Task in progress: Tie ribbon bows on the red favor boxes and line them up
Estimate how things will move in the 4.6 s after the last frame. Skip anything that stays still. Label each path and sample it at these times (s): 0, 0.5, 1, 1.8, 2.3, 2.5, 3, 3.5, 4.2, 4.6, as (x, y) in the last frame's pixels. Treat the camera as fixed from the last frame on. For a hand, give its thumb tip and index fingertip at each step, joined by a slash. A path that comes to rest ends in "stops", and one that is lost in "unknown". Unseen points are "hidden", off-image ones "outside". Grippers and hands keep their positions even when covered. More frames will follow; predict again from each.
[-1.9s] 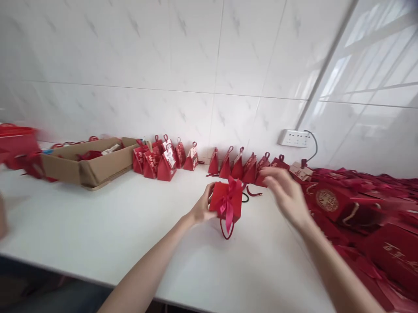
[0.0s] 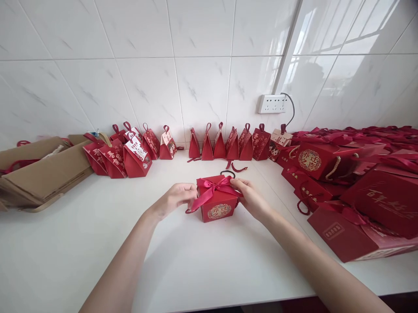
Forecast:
red favor box with ribbon bow and gold emblem: (217, 199) (217, 200) (217, 200) (221, 203) (221, 203) (221, 205) (221, 190) (225, 184) (221, 187) (220, 188)
left hand: (199, 192)/(194, 201) (205, 182)/(201, 189) (205, 185)/(199, 186) (207, 188)/(199, 199) (205, 190)/(199, 200) (205, 186)/(202, 196) (214, 195)/(211, 189) (215, 204)/(212, 213) (214, 196)/(208, 195) (209, 194)/(209, 197)
right hand: (229, 179)/(229, 188) (226, 183)/(227, 178) (224, 187)/(222, 174) (233, 180)/(244, 194) (234, 183)/(242, 193) (235, 194)/(228, 174) (230, 206)/(227, 168) (228, 198)/(231, 164) (225, 197)/(225, 170) (225, 197)/(222, 172)

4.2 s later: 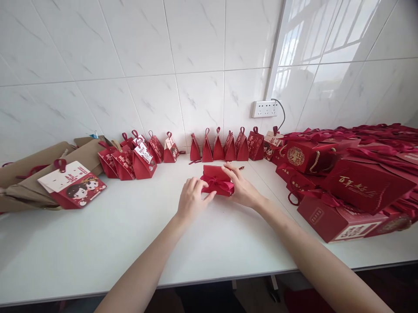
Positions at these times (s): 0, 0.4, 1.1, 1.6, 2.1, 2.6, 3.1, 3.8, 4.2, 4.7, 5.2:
red favor box with ribbon bow and gold emblem: (217, 181) (217, 182) (224, 176) (217, 184) stops
left hand: (212, 190)/(206, 189) (207, 187)/(208, 190) (215, 198)/(208, 198) (209, 188)/(205, 181) (206, 183)/(205, 189) (217, 202)/(202, 172) (210, 201)/(203, 171) (204, 183)/(201, 188) stops
right hand: (222, 191)/(221, 166) (222, 191)/(218, 168) (228, 187)/(226, 161) (222, 196)/(219, 167) (224, 191)/(224, 183) (223, 202)/(223, 168) (227, 200)/(224, 164) (224, 200)/(222, 168) (225, 181)/(232, 186) (227, 174)/(238, 186) (221, 198)/(224, 164)

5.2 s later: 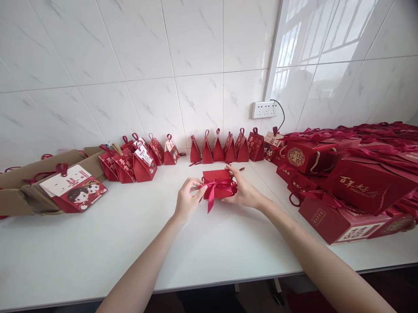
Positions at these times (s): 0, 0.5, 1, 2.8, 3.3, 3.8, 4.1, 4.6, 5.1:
left hand: (205, 186)/(201, 191) (214, 198)/(216, 201) (195, 185)/(195, 186) unknown

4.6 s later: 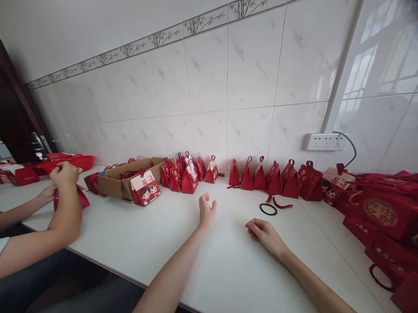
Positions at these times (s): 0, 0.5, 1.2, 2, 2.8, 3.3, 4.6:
red windowed favor box with bride-and-groom card: (189, 177) (189, 177) (251, 215) (257, 236) (258, 240) (258, 241) (273, 214)
left hand: (212, 201)/(210, 194) (190, 172)/(182, 166) (239, 191)/(236, 194) (259, 211)/(254, 210) (259, 212)/(256, 217) (260, 213)/(255, 216) (241, 201)/(257, 215)
right hand: (247, 223)/(247, 232) (248, 224)/(246, 231) (284, 202)/(276, 206) (254, 202)/(259, 210) (261, 217)/(262, 220) (262, 216)/(264, 220) (294, 195)/(292, 203)

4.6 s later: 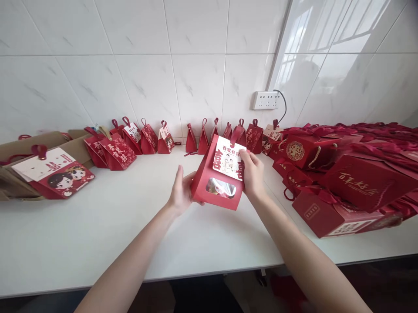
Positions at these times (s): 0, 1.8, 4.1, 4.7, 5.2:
red windowed favor box with bride-and-groom card: (222, 172) (217, 175) outside hidden hidden
left hand: (189, 166)/(208, 177) (197, 171)/(204, 171) (333, 242)/(352, 256) unknown
right hand: (239, 150)/(238, 159) (233, 156)/(229, 162) outside unknown

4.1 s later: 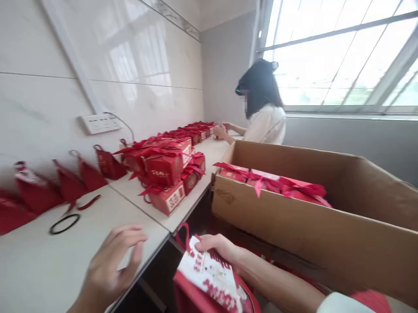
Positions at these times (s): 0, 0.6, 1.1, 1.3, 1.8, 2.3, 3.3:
red windowed favor box with bride-and-groom card: (210, 283) (349, 247) (361, 130) (332, 155) (327, 139) (310, 126) hidden
left hand: (137, 241)/(146, 241) (269, 186)/(270, 187) (264, 191)/(269, 189) (263, 192)/(270, 189) (273, 166)/(279, 150) (309, 115)/(304, 115) (296, 193)/(286, 181)
right hand: (193, 243)/(193, 257) (351, 206)/(356, 216) (387, 112)/(408, 119) (338, 145)/(348, 149) (354, 131)/(359, 136) (337, 143)/(334, 133) (289, 183)/(301, 182)

